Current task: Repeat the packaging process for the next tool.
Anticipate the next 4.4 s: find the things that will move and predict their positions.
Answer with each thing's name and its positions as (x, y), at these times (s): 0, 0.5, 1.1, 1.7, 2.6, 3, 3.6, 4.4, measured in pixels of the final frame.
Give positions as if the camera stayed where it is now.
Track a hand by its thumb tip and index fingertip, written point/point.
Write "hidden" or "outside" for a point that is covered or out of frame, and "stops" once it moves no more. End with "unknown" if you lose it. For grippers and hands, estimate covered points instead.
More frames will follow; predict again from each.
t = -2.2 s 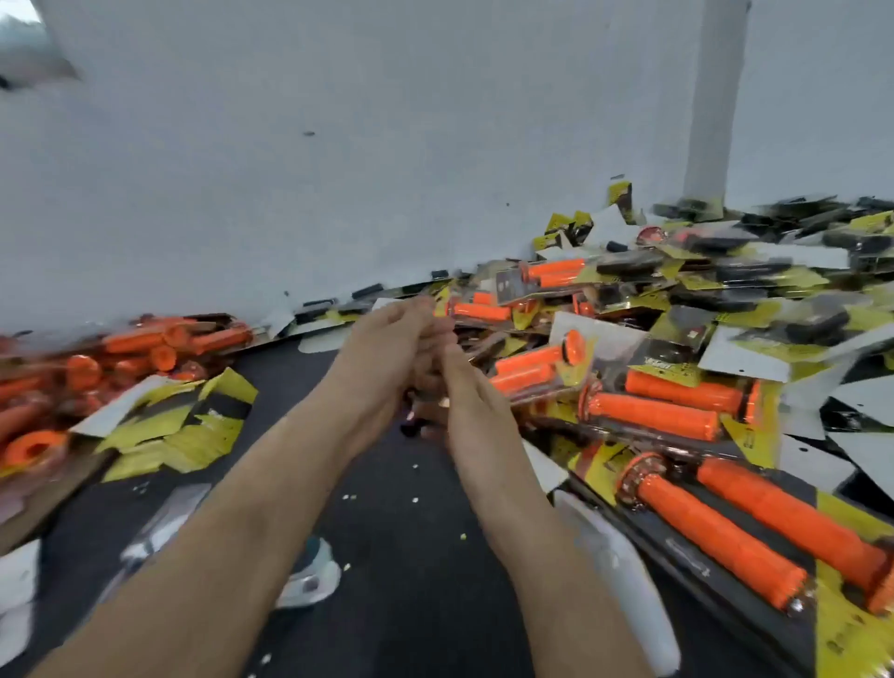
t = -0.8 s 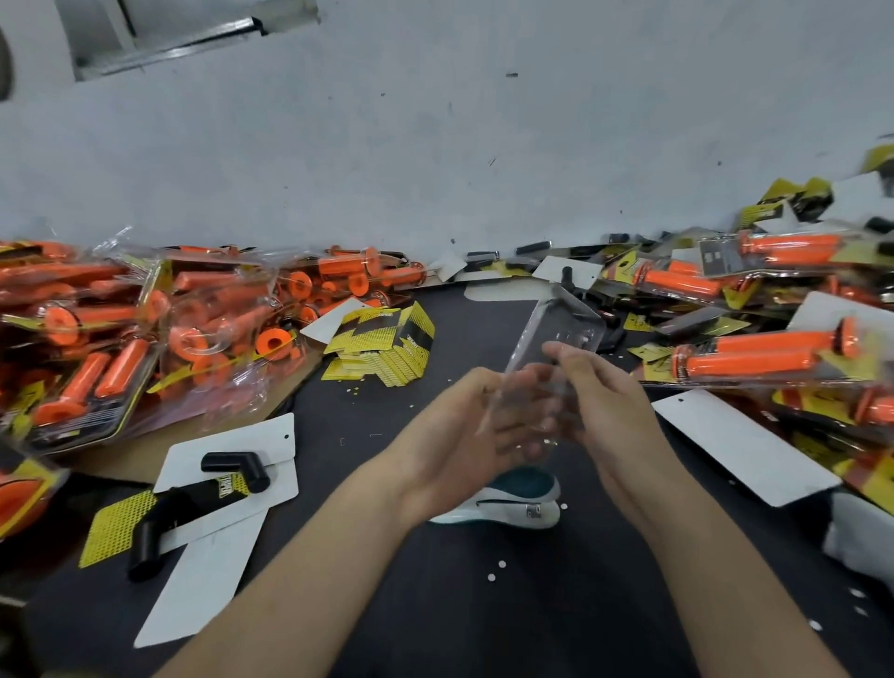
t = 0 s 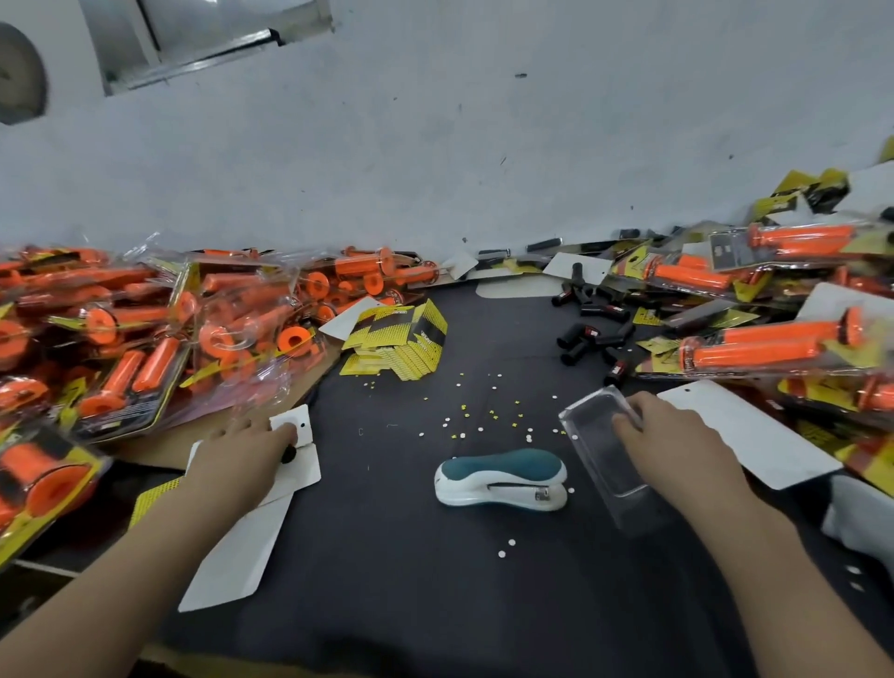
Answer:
clear plastic blister shell: (615, 459) (629, 460) (629, 460) (629, 460) (637, 478) (627, 441) (607, 430) (589, 437)
black angled spark plug cap: (284, 452) (528, 352) (560, 359) (612, 359) (631, 459) (629, 435) (617, 435) (605, 439)
left hand: (263, 451)/(286, 439) (508, 356)/(507, 336) (520, 370)/(537, 357) (595, 370)/(602, 359) (603, 451)/(630, 439) (568, 413)/(607, 414) (306, 426)/(292, 431) (326, 416)/(304, 422)
right hand: (622, 412)/(631, 417) (594, 340)/(576, 348) (601, 358)/(587, 339) (636, 352)/(618, 313) (664, 448)/(634, 426) (655, 440)/(648, 409) (639, 416)/(619, 407) (617, 400)/(593, 388)

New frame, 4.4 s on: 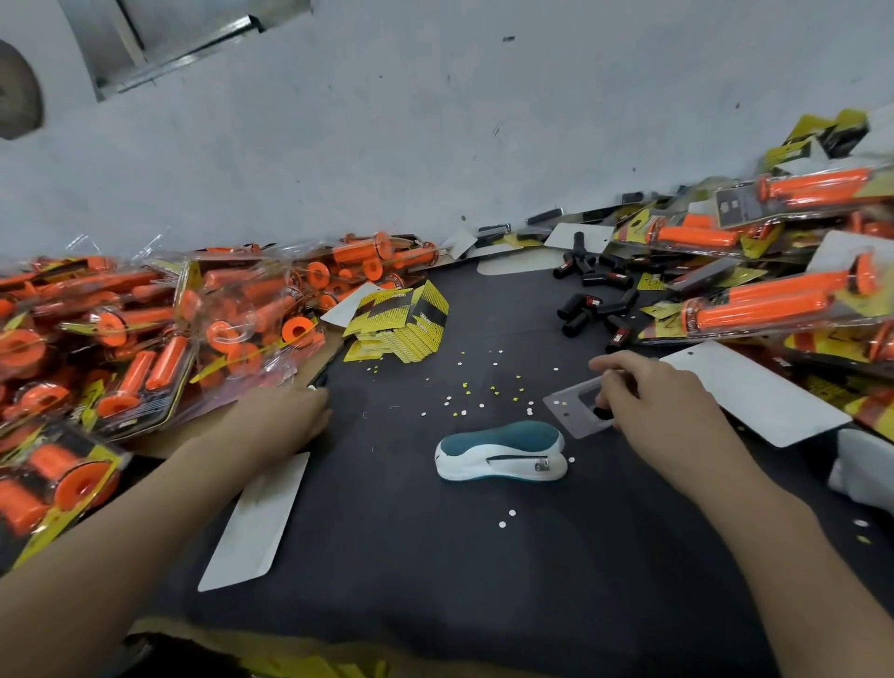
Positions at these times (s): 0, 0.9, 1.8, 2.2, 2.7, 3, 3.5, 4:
clear plastic blister shell: (584, 405) (578, 398) (578, 398) (578, 398) (598, 392) (599, 393) (576, 390) (585, 389)
yellow and black backing card with white reverse: hidden (533, 344) (504, 322) (508, 337) (502, 366) (494, 369) (486, 389) (497, 384)
left hand: (327, 401)/(307, 409) (485, 304)/(496, 320) (439, 316)/(448, 317) (453, 314)/(478, 324) (448, 362)/(460, 367) (432, 372)/(450, 373) (425, 375)/(436, 394) (436, 367)/(447, 377)
right hand: (611, 367)/(588, 357) (588, 335)/(575, 316) (562, 331)/(557, 340) (571, 368)/(567, 355) (621, 368)/(605, 330) (622, 381)/(620, 368) (594, 388)/(606, 371) (597, 388)/(608, 370)

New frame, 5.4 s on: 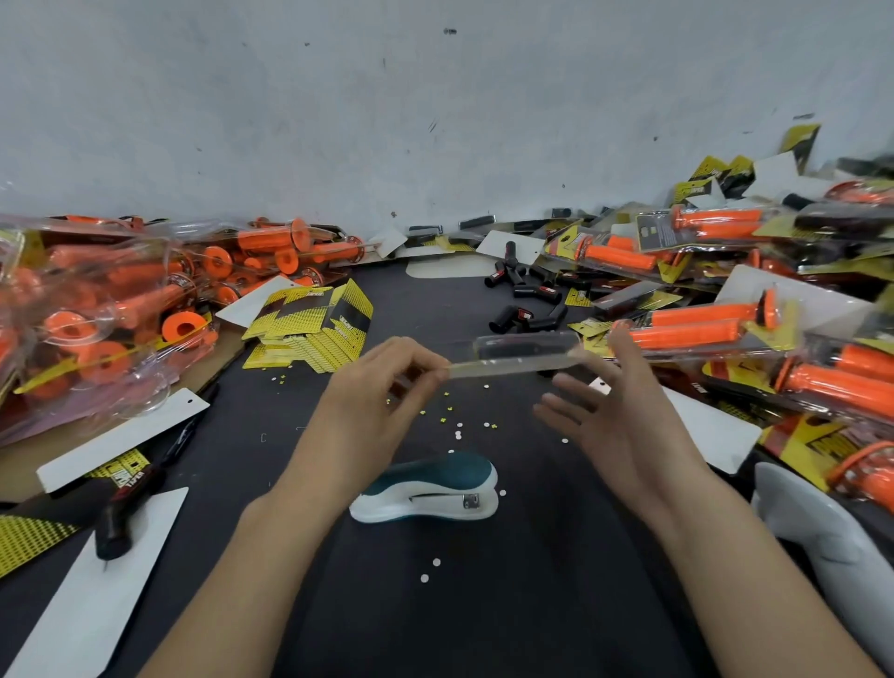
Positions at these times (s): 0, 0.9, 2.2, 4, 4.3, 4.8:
clear plastic blister shell: (517, 358) (558, 483) (535, 492) (504, 497) (536, 484) (607, 370)
black angled spark plug cap: (524, 347) (564, 472) (540, 483) (516, 501) (548, 487) (631, 369)
yellow and black backing card with white reverse: (510, 368) (554, 494) (525, 500) (489, 507) (521, 491) (594, 374)
left hand: (441, 371)/(448, 377) (454, 382)/(465, 392) (450, 441)/(463, 435) (469, 366)/(489, 423) (454, 362)/(472, 409) (545, 363)/(555, 378)
right hand: (603, 329)/(562, 350) (597, 450)/(598, 424) (566, 465)/(569, 435) (502, 437)/(500, 415) (540, 440)/(560, 454) (644, 345)/(650, 315)

